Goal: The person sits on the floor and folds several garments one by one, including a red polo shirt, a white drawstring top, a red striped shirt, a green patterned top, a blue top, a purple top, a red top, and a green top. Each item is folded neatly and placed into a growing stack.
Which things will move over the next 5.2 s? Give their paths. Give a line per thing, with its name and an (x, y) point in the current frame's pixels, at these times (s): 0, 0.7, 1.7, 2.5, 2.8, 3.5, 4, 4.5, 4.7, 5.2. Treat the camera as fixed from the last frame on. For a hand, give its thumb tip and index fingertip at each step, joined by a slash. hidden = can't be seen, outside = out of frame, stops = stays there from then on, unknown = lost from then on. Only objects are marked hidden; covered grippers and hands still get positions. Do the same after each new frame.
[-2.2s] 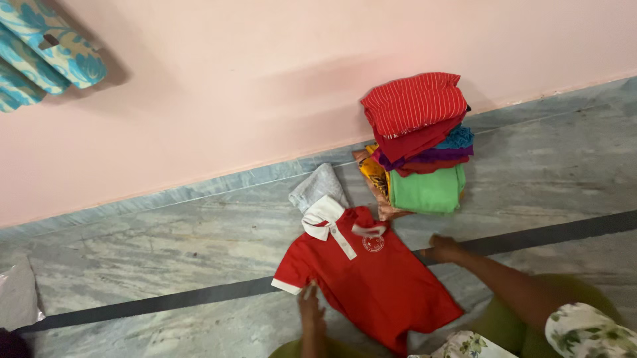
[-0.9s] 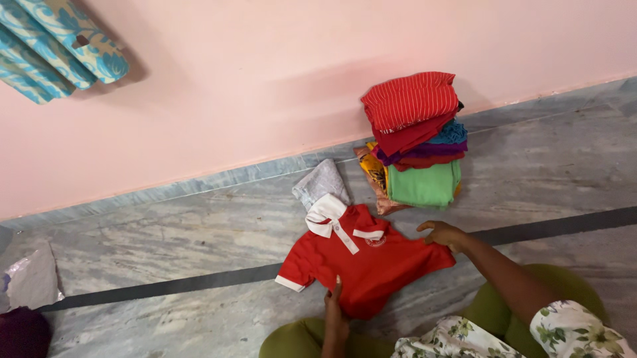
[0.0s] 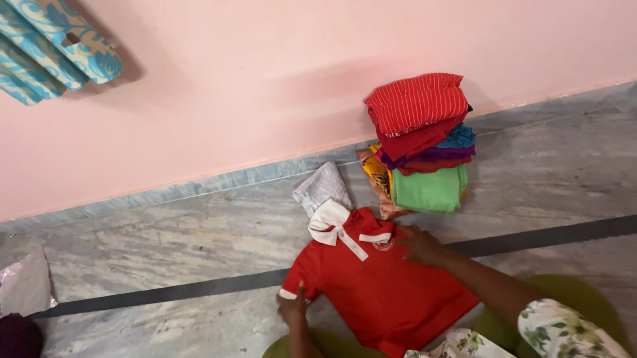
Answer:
red polo shirt with white collar: (380, 280) (378, 271) (380, 276) (378, 274) (378, 274) (360, 263) (357, 260) stops
left hand: (306, 272)/(278, 286) (295, 271)/(283, 279) (361, 266)/(345, 247) (354, 272)/(320, 253) (399, 338)/(387, 317) (329, 285)/(327, 286) (316, 279)/(314, 280) (319, 276)/(315, 281) (334, 285)/(326, 282) (352, 296)/(314, 292)
right hand: (405, 259)/(395, 241) (379, 220)/(384, 200) (377, 261)/(365, 241) (379, 244)/(382, 227) (429, 274)/(430, 262) (403, 238)/(402, 237) (396, 232)/(391, 226) (395, 222)/(400, 227) (394, 233)/(401, 228) (408, 258)/(414, 249)

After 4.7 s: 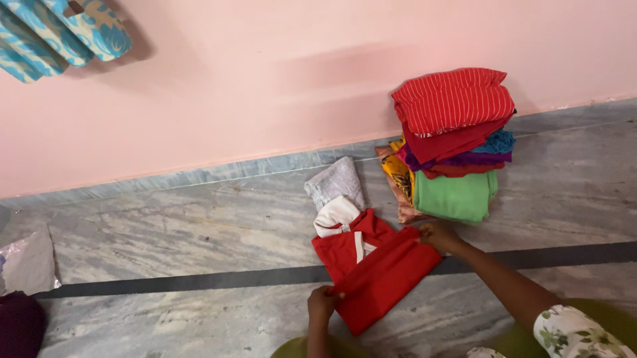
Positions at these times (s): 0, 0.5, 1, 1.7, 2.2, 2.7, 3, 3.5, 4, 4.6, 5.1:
red polo shirt with white collar: (370, 265) (367, 261) (365, 264) (372, 267) (383, 277) (388, 279) (372, 268) (374, 269) (377, 271) (375, 276) (362, 277)
left hand: (345, 290)/(336, 286) (363, 303)/(323, 295) (345, 289)/(309, 294) (373, 336)/(372, 331) (376, 348)/(378, 338) (397, 332)/(391, 326) (409, 318)/(392, 295) (398, 314)/(379, 293) (372, 284)/(364, 276) (368, 258)/(366, 253) (310, 257)/(307, 247)
right hand: (411, 240)/(418, 235) (424, 267)/(430, 258) (412, 260)/(412, 243) (440, 264)/(424, 242) (454, 272)/(451, 272) (452, 283)/(438, 280) (429, 319)/(417, 316) (411, 317)/(408, 303) (416, 329)/(409, 316) (420, 352)/(411, 345) (449, 336)/(438, 325)

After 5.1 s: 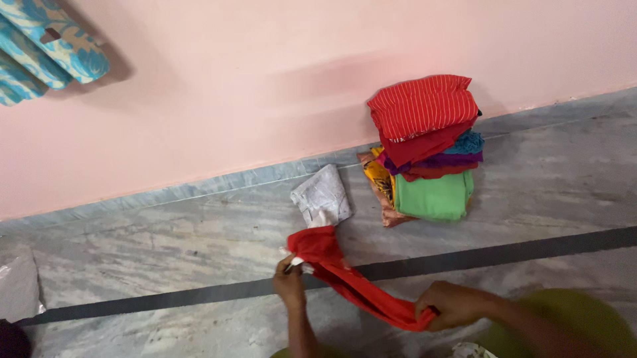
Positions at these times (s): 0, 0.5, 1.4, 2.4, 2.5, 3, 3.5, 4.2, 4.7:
red polo shirt with white collar: (348, 280) (344, 271) (371, 269) (370, 272) (369, 271) (377, 275) (378, 272) (353, 257) (331, 255)
left hand: (298, 264)/(294, 254) (279, 268)/(269, 256) (317, 289)/(300, 304) (306, 298)/(307, 309) (306, 297)/(308, 307) (337, 268)/(326, 262) (373, 286)/(364, 275) (341, 256)/(339, 257) (344, 267)/(326, 274)
right hand: (434, 332)/(423, 323) (448, 246)/(443, 233) (443, 298)/(434, 298) (440, 301)/(432, 301) (439, 301)/(430, 301) (444, 302)/(439, 303) (429, 299)/(422, 296) (405, 280)/(398, 260) (404, 292)/(394, 270)

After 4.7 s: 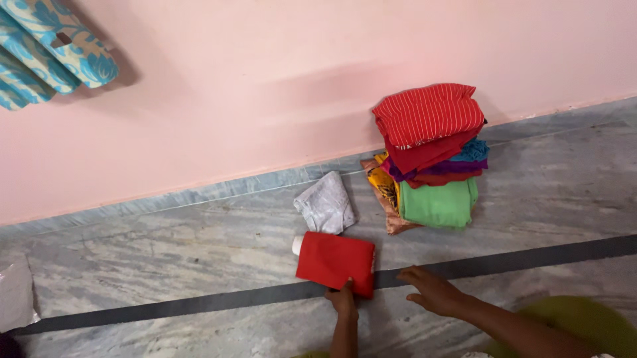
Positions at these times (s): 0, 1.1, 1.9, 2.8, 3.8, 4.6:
red polo shirt with white collar: (334, 262) (373, 173) (429, 99) (439, 105) stops
white drawstring top: (324, 203) (324, 203) (324, 203) (329, 214) (412, 305) (425, 304)
left hand: (349, 274)/(330, 281) (385, 288)/(397, 293) (400, 292)/(400, 294) (381, 293)/(371, 288) (416, 318)/(419, 313) (414, 308)/(399, 298)
right hand: (409, 299)/(400, 276) (393, 161)/(386, 156) (448, 105)/(470, 78) (348, 262)/(340, 234) (412, 300)/(420, 283) (436, 283)/(428, 269)

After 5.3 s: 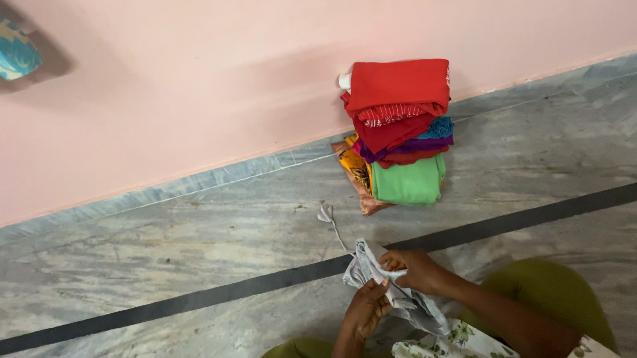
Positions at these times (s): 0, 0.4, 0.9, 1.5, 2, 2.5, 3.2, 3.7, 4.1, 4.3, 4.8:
white drawstring top: (392, 286) (383, 281) (405, 277) (417, 264) (315, 250) (316, 252) (331, 245) (328, 249) (332, 253) (338, 251) (334, 245)
left hand: (383, 282)/(388, 282) (376, 276)/(380, 274) (373, 281)/(352, 269) (367, 306)/(365, 294) (312, 289)/(294, 274) (345, 288)/(340, 276) (349, 296)/(343, 280) (298, 273)/(298, 258) (359, 294)/(344, 262) (370, 301)/(352, 269) (345, 268)/(343, 264)
right hand: (400, 284)/(384, 263) (389, 299)/(377, 265) (419, 259)/(403, 229) (432, 185)/(425, 169) (389, 280)/(373, 261) (376, 274)/(369, 254) (383, 253)/(374, 247) (373, 297)/(368, 287) (377, 297)/(382, 294) (372, 276)/(377, 280) (359, 277)/(363, 245)

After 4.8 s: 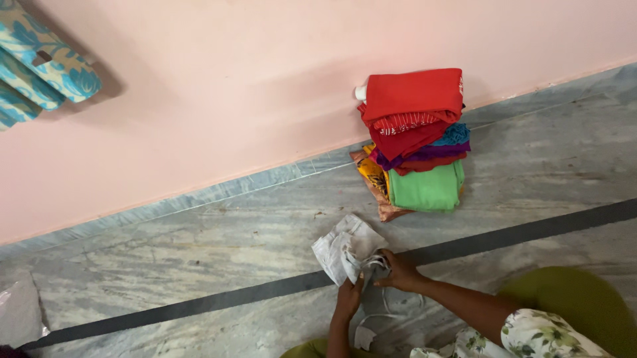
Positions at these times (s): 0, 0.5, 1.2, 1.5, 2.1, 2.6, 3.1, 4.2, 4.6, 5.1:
white drawstring top: (350, 251) (350, 251) (349, 251) (357, 262) (358, 265) (359, 266) (360, 268) (381, 285) (364, 281) (311, 208)
left hand: (361, 273)/(360, 269) (353, 269)/(354, 273) (363, 284)/(354, 271) (373, 306)/(379, 285) (376, 302)/(365, 271) (367, 302)/(372, 280) (377, 302)/(383, 297) (373, 283)/(372, 290) (308, 268)/(311, 273) (298, 264)/(302, 265)
right hand: (375, 283)/(379, 252) (389, 251)/(386, 250) (527, 207)/(535, 206) (467, 198)/(465, 190) (386, 293)/(375, 284) (397, 264)/(395, 257) (368, 266)/(365, 267) (382, 321)/(358, 286) (361, 290)/(354, 256) (318, 208)/(327, 185)

